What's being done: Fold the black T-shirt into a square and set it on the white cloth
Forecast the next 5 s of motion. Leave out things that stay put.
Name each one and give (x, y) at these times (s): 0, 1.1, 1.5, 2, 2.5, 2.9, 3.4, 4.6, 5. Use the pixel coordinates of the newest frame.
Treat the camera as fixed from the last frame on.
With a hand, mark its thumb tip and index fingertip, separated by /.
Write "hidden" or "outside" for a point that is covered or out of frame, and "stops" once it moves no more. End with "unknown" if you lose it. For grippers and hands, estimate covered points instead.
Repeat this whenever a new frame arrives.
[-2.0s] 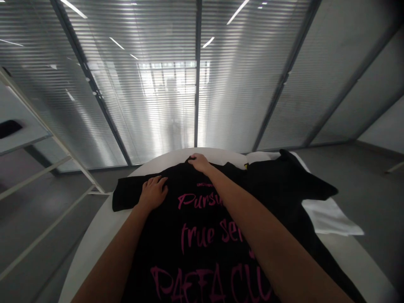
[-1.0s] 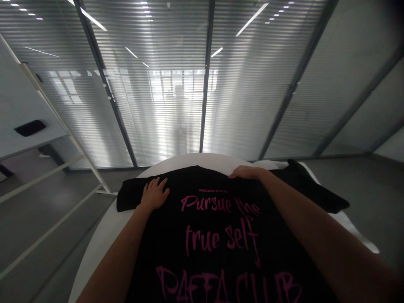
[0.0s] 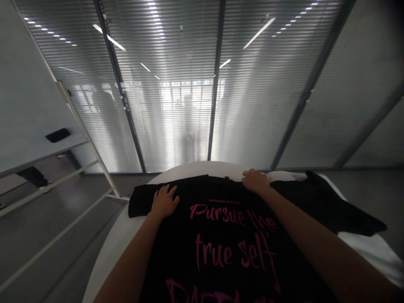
black T-shirt with pink lettering: (234, 252) (227, 245) (230, 247) (227, 245) (228, 247) (227, 248) (227, 247) (220, 248) (221, 254)
left hand: (178, 196)/(176, 186) (178, 196)/(176, 186) (178, 197)/(176, 186) (155, 188)/(155, 184) (139, 192)/(138, 193) (137, 183)/(136, 181) (138, 180)/(138, 175) (142, 177)/(143, 168) (157, 174)/(160, 164)
right hand: (244, 178)/(243, 178) (205, 178)/(206, 174) (217, 184)/(218, 175) (221, 188)/(221, 180) (222, 187)/(221, 180) (222, 187)/(221, 180) (224, 184)/(222, 179) (179, 176)/(177, 172) (171, 171)/(170, 172)

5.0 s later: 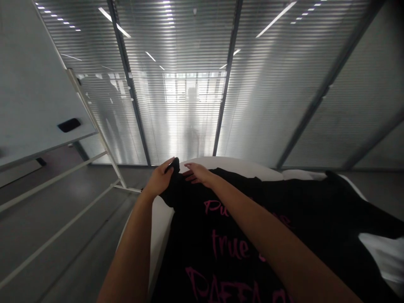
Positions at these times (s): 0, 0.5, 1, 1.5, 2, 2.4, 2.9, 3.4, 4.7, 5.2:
black T-shirt with pink lettering: (240, 248) (239, 248) (242, 252) (244, 252) (242, 250) (247, 257) (250, 260) (249, 258) (244, 257) (243, 256)
left hand: (173, 167)/(175, 158) (173, 166)/(174, 156) (171, 191)/(170, 187) (169, 197)/(173, 193) (173, 192)/(173, 191) (192, 207)/(193, 207) (187, 182)/(189, 177) (188, 172)/(188, 174) (186, 164)/(187, 163) (192, 177)/(187, 172)
right hand: (186, 166)/(183, 166) (180, 166)/(179, 167) (176, 162)/(177, 157) (188, 158)/(188, 162) (180, 151)/(182, 155) (202, 161)/(200, 166) (210, 183)/(212, 177) (209, 184)/(212, 176) (210, 194)/(206, 181) (210, 200)/(206, 188)

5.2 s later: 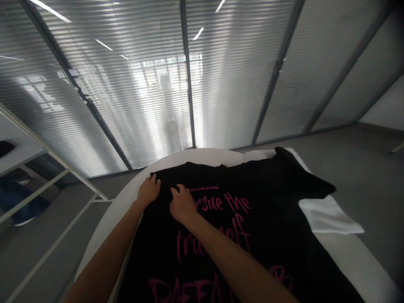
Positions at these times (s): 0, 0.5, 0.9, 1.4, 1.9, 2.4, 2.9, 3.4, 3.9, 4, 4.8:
black T-shirt with pink lettering: (215, 244) (214, 245) (216, 248) (216, 248) (217, 248) (220, 254) (214, 243) (215, 245) stops
left hand: (159, 180)/(155, 174) (162, 184)/(157, 175) (165, 186)/(164, 175) (169, 195)/(168, 183) (169, 195)/(167, 183) (169, 194)/(167, 183) (195, 163)/(192, 161) (191, 164)/(188, 163) (192, 160)/(192, 156) (205, 161)/(207, 159) (203, 154)/(204, 154)
right hand: (174, 201)/(171, 190) (171, 208)/(169, 203) (187, 204)/(188, 207) (287, 162)/(302, 157) (285, 166)/(292, 162) (330, 151)/(317, 147) (311, 165)/(304, 168) (310, 166)/(304, 168) (309, 166)/(307, 166) (311, 166)/(306, 162) (322, 162)/(314, 157)

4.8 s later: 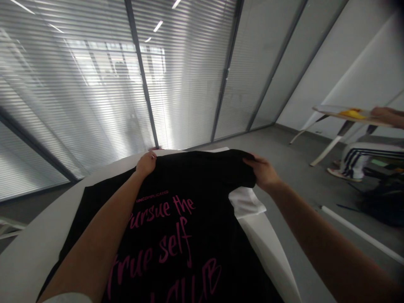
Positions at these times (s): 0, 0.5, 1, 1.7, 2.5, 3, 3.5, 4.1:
black T-shirt with pink lettering: (163, 254) (163, 253) (163, 256) (160, 262) (162, 265) (162, 265) (165, 261) (159, 259)
left hand: (154, 158)/(156, 157) (175, 171)/(175, 162) (174, 182)/(176, 171) (161, 211)/(166, 197) stops
right hand: (242, 160)/(239, 155) (241, 158)/(237, 155) (232, 147)/(226, 145) (180, 182)/(180, 170) (197, 208)/(196, 192) (205, 192)/(207, 177) (212, 189)/(218, 182) (205, 189)/(202, 178)

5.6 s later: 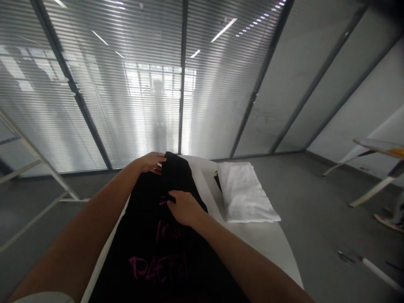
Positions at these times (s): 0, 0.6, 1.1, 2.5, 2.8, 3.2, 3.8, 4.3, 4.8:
black T-shirt with pink lettering: (167, 240) (157, 239) (155, 238) (158, 232) (160, 229) (165, 221) (175, 218) (175, 228) (182, 230)
left hand: (168, 161)/(169, 159) (144, 168)/(145, 167) unknown
right hand: (169, 201)/(167, 199) (135, 202)/(135, 206) (129, 216)/(129, 215) (189, 181)/(189, 181) (181, 173)/(184, 178) (187, 169)/(186, 167) (191, 169)/(194, 164) (200, 215)/(202, 203) (209, 211)/(204, 201)

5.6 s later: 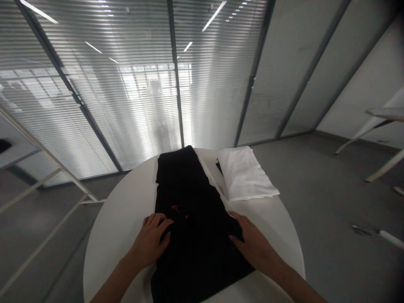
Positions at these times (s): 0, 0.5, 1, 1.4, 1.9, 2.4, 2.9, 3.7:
black T-shirt with pink lettering: (193, 221) (191, 224) (194, 230) (187, 237) (188, 232) (190, 243) stops
left hand: (166, 232)/(173, 222) (171, 285)/(181, 276) outside outside/(173, 298) (170, 291)/(173, 275) (171, 269)/(171, 250) (189, 262)/(186, 238) (201, 227)/(197, 211)
right hand: (234, 234)/(228, 212) (235, 240)/(229, 236) (241, 236)/(231, 228) (191, 275)/(178, 265) (213, 301)/(199, 269) (253, 257)/(250, 242) (227, 261)/(230, 235) (220, 267)/(221, 257)

